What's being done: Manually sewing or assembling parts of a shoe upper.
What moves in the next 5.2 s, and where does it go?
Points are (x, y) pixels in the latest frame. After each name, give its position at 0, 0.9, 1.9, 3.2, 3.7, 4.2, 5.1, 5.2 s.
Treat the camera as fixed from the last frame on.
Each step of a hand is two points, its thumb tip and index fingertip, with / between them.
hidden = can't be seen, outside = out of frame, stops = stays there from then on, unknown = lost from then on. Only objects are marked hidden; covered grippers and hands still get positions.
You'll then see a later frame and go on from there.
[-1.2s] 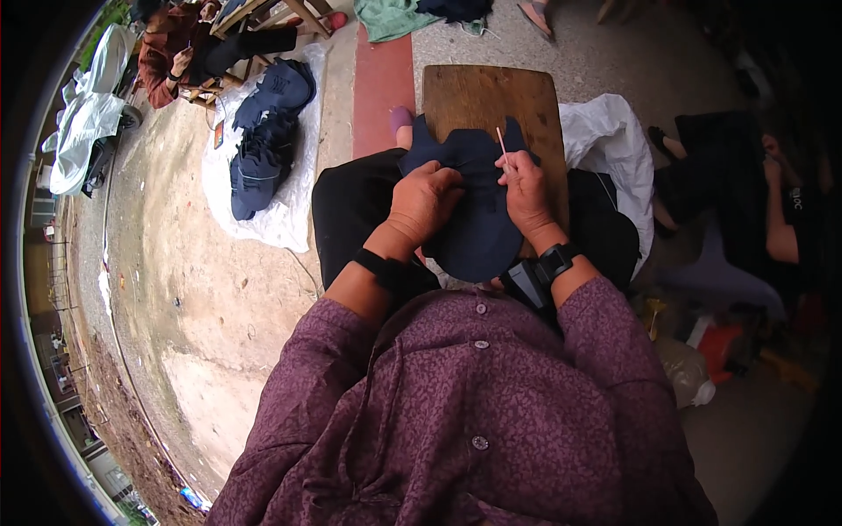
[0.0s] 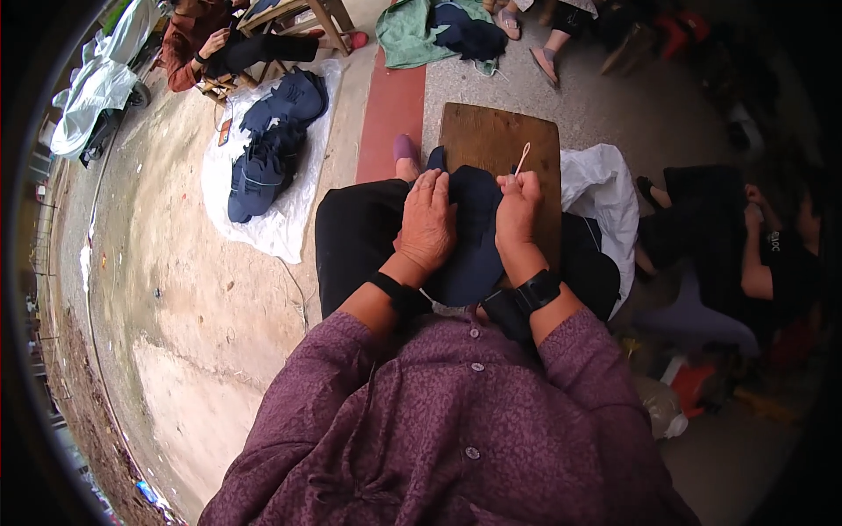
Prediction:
navy fabric shoe upper: (471, 230) (489, 218) (486, 220) (495, 220) (490, 224) (489, 226) (492, 235) (502, 246)
left hand: (452, 206)/(446, 175) (471, 197)/(461, 165) (468, 171)/(468, 170) (469, 181)/(469, 172) (460, 197)/(463, 187) (475, 210)/(476, 202) (472, 241)/(466, 214) (480, 251)/(475, 223)
right hand: (504, 180)/(504, 183) (518, 181)/(514, 183) (498, 212)/(512, 190) (525, 207)/(528, 195) (514, 217)/(521, 198) (500, 228)/(514, 198) (547, 260)/(566, 255) (547, 267)/(558, 271)

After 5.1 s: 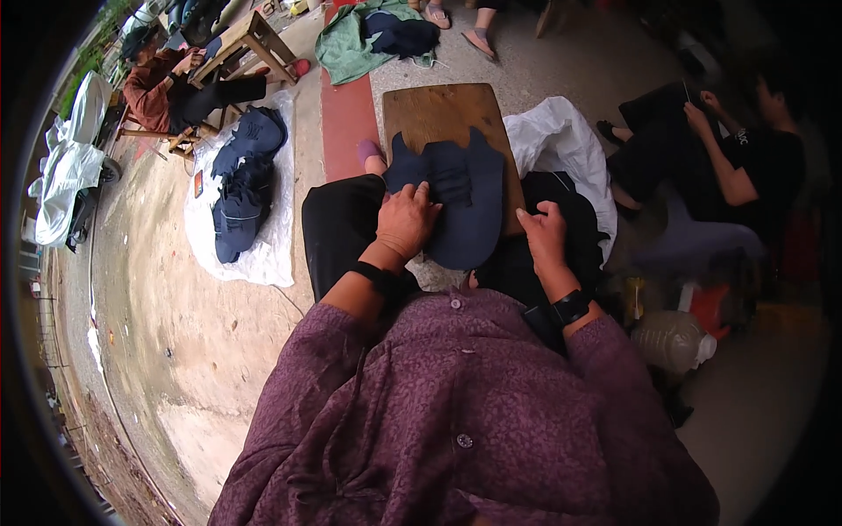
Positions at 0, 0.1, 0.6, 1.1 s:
navy fabric shoe upper: (454, 197) (466, 205) (515, 195) (633, 288)
left hand: (437, 207)/(425, 185) (446, 215)/(435, 190) (454, 211)/(453, 194) (456, 179)/(457, 170)
right hand: (514, 207)/(532, 199) (516, 214)/(529, 215) (537, 201)/(537, 190) (643, 292)/(646, 292)

